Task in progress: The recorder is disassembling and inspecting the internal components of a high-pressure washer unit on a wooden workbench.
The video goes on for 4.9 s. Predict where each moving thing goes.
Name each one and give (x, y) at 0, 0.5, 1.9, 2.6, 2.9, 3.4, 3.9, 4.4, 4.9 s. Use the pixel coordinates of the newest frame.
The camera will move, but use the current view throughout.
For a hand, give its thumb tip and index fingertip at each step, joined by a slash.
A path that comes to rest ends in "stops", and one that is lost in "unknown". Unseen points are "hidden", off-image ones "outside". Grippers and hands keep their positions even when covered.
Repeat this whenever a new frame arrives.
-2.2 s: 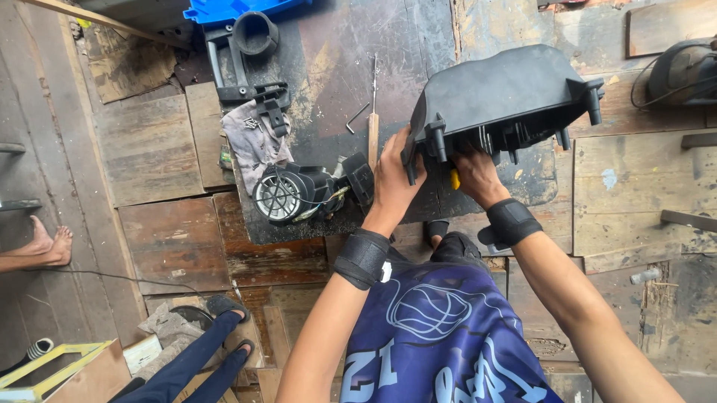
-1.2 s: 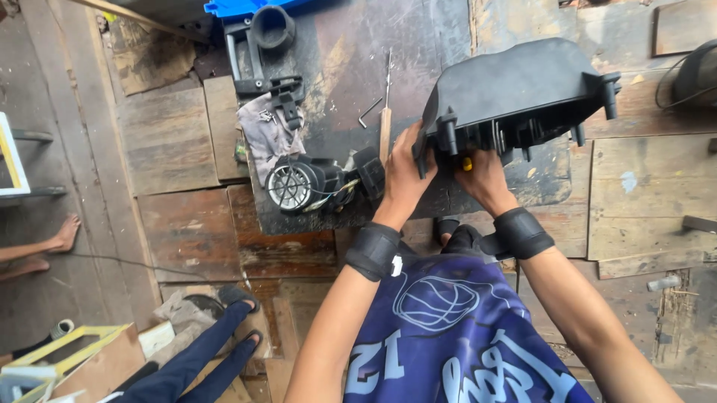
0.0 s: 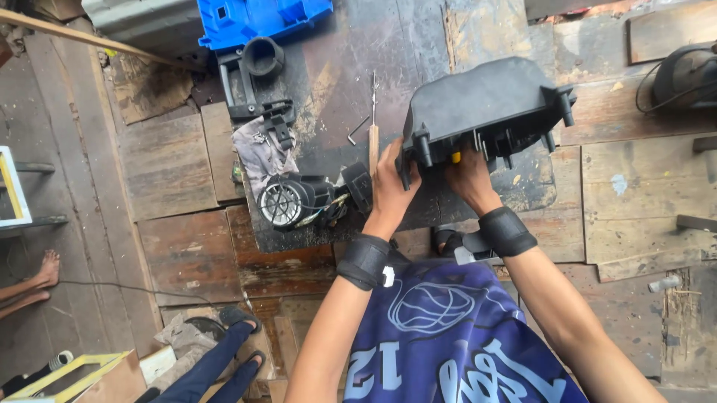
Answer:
black plastic housing shell: (484, 110) (487, 106) (454, 108) (449, 101) (450, 106) (475, 103) (484, 108) (453, 126) (451, 123)
paintbrush with yellow-tipped handle: (456, 154) (459, 138) (457, 145) (477, 125) (478, 190) (432, 184) stops
left hand: (411, 163)/(400, 135) (410, 162)/(402, 133) (406, 156)/(403, 161) (404, 157)/(398, 160) (405, 155)/(402, 163) (408, 159)/(403, 141) (404, 163)/(393, 134) (397, 172)/(387, 145) (395, 173)/(388, 146)
right hand: (454, 164)/(458, 140) (449, 153)/(463, 140) (417, 161)/(425, 145) (428, 131)/(432, 128) (456, 194)/(457, 178) (459, 175)/(455, 152) (462, 181)/(458, 156) (438, 176)/(439, 152) (437, 173)/(429, 151)

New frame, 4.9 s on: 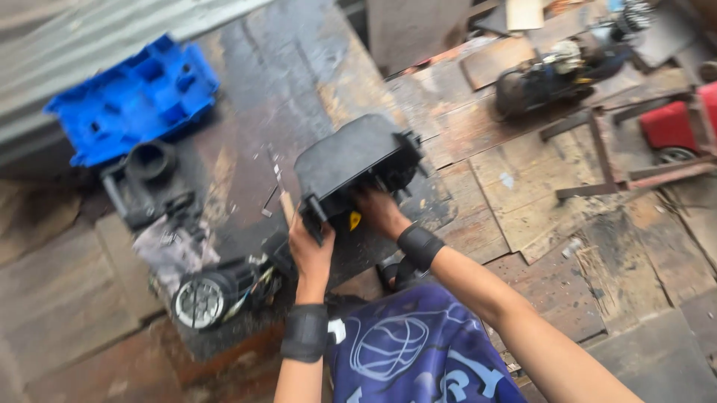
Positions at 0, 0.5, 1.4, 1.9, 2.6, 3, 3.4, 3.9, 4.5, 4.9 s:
black plastic housing shell: (356, 166) (364, 161) (374, 158) (364, 157) (366, 153) (364, 153) (362, 154) (359, 151) (366, 143) (368, 153)
paintbrush with yellow-tipped handle: (353, 218) (353, 218) (353, 218) (373, 200) (379, 189) (380, 191) (373, 199) (374, 198) (350, 184) (380, 201)
left hand: (321, 224)/(308, 201) (326, 224)/(307, 201) (325, 214)/(307, 190) (330, 219)/(305, 193) (329, 214)/(308, 191) (327, 213)/(306, 190) (327, 214)/(302, 191) (326, 209)/(314, 200) (327, 204)/(323, 209) (329, 209)/(322, 206)
right hand: (363, 210)/(349, 194) (373, 218)/(363, 197) (385, 231)/(381, 214) (356, 215)/(352, 205) (347, 210)/(340, 202) (349, 213)/(342, 195) (350, 221)/(347, 195) (356, 209)/(352, 198) (352, 202)/(357, 196) (369, 208)/(371, 201)

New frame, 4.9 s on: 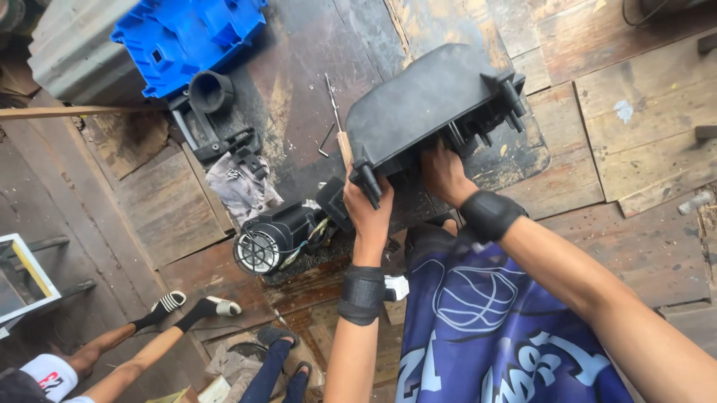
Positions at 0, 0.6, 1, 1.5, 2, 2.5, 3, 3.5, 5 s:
black plastic housing shell: (431, 112) (446, 123) (458, 123) (459, 109) (457, 131) (439, 138) (436, 135) (448, 146) (448, 146)
paintbrush with yellow-tipped handle: (438, 167) (500, 212) (610, 153) (524, 64) (454, 25) (458, 45) stops
motor and pump assembly: (278, 237) (278, 237) (278, 237) (278, 237) (278, 237) (278, 237) (278, 237) (278, 237) (326, 238)
black switch box with power cord: (334, 201) (334, 201) (334, 201) (334, 201) (334, 201) (334, 201) (334, 201) (334, 201) (381, 199)
left hand: (381, 176)/(373, 173) (387, 184)/(374, 156) (390, 166)/(387, 159) (388, 129)/(369, 121) (402, 147)/(398, 138) (389, 144)/(386, 146) (390, 125)/(353, 131) (385, 288)/(360, 269) (340, 247)/(308, 190)
right hand: (427, 164)/(431, 156) (509, 212)/(502, 191) (594, 167)/(603, 155) (519, 100)/(521, 77) (472, 55)/(467, 45) (503, 61)/(509, 62) (479, 115)/(482, 103) (513, 84)/(518, 68) (377, 225)/(386, 189)

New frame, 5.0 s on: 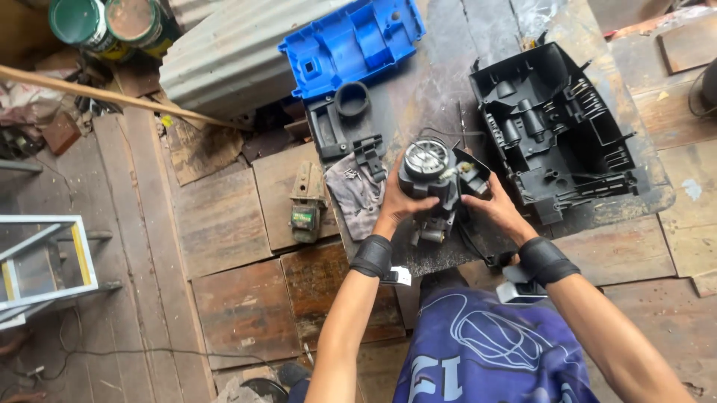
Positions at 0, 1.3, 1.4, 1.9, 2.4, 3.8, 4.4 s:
motor and pump assembly: (430, 185) (401, 176) (402, 177) (396, 175) (405, 177) (549, 92) (559, 76)
black switch box with power cord: (472, 174) (448, 162) (450, 161) (440, 156) (445, 157) (596, 90) (642, 36)
left hand: (437, 202)/(411, 146) (393, 203)/(383, 178) (395, 201)/(385, 178) (395, 198)/(385, 181) (402, 197)/(384, 178) (544, 68)/(525, 72) (547, 64)/(527, 66)
right hand: (463, 199)/(474, 169) (431, 205)/(464, 149) (432, 208)/(465, 150) (429, 205)/(458, 146) (436, 205)/(459, 147) (559, 126)/(607, 108) (637, 51)/(649, 63)

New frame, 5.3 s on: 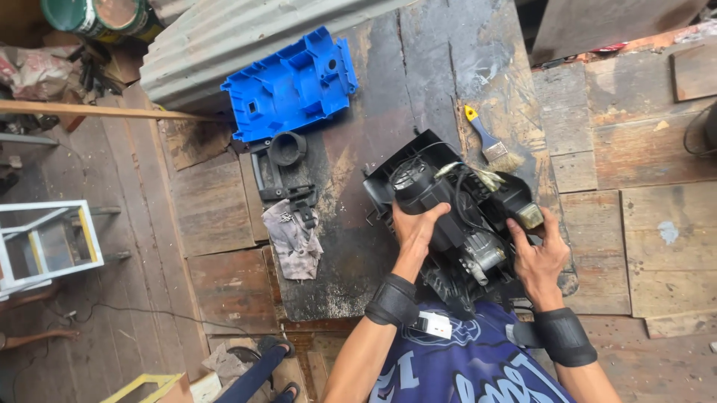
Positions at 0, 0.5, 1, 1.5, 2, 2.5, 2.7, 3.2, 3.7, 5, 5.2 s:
motor and pump assembly: (445, 213) (446, 212) (449, 212) (449, 202) (443, 200) (433, 198) (428, 207) stops
black switch box with power cord: (515, 206) (523, 214) (520, 207) (518, 201) (514, 196) (492, 191) (485, 214) (442, 185) (410, 149) (449, 202) (514, 194)
left hand: (446, 207)/(410, 190) (448, 197)/(411, 185) (453, 187)/(406, 182) (456, 193)/(413, 197) (447, 193)/(405, 184) (443, 209)/(409, 180) (470, 275)/(457, 240) (445, 215)/(461, 236) (366, 128)/(376, 141) (524, 286)/(517, 266) (617, 316)/(610, 281)
right hand: (510, 221)/(537, 205) (514, 231)/(542, 215) (511, 223)/(534, 208) (511, 222)/(532, 211) (504, 212)/(531, 201) (510, 198)/(514, 209) (511, 211)/(501, 209) (484, 207)/(464, 232) (499, 279)/(520, 279) (457, 260)/(440, 267) (473, 231)/(443, 249)

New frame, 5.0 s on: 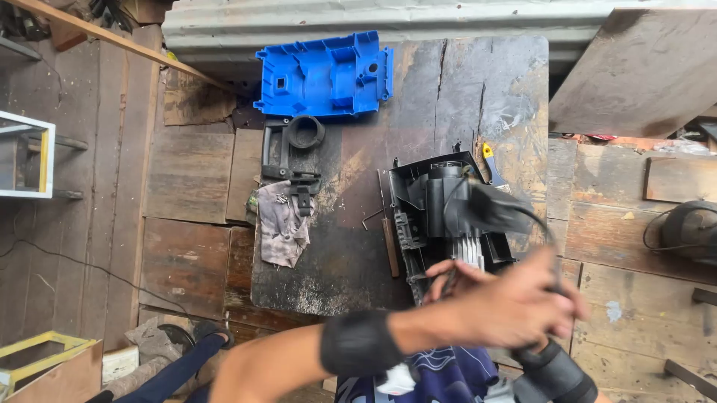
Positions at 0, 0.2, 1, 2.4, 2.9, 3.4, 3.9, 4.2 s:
black plastic housing shell: (448, 229) (448, 229) (455, 222) (446, 195) (450, 201) (455, 198) stops
motor and pump assembly: (451, 215) (451, 215) (451, 215) (454, 182) (453, 185) (455, 179) (456, 194) (471, 189)
black switch box with power cord: (493, 209) (548, 220) (534, 180) (519, 181) (519, 181) hidden hidden hidden
left hand: (561, 301)/(551, 283) (630, 350)/(625, 318) (416, 262)/(390, 253) (391, 275)/(381, 241) (413, 274)/(384, 230) (418, 281)/(394, 230) (414, 279)/(390, 225) (412, 281)/(392, 231)
right hand: (484, 266)/(461, 269) (505, 243)/(471, 253) (573, 205)/(554, 219) (426, 184)/(495, 149) (441, 191)/(489, 141) (467, 187)/(497, 142) (471, 215)/(508, 171) (482, 194)/(541, 168)

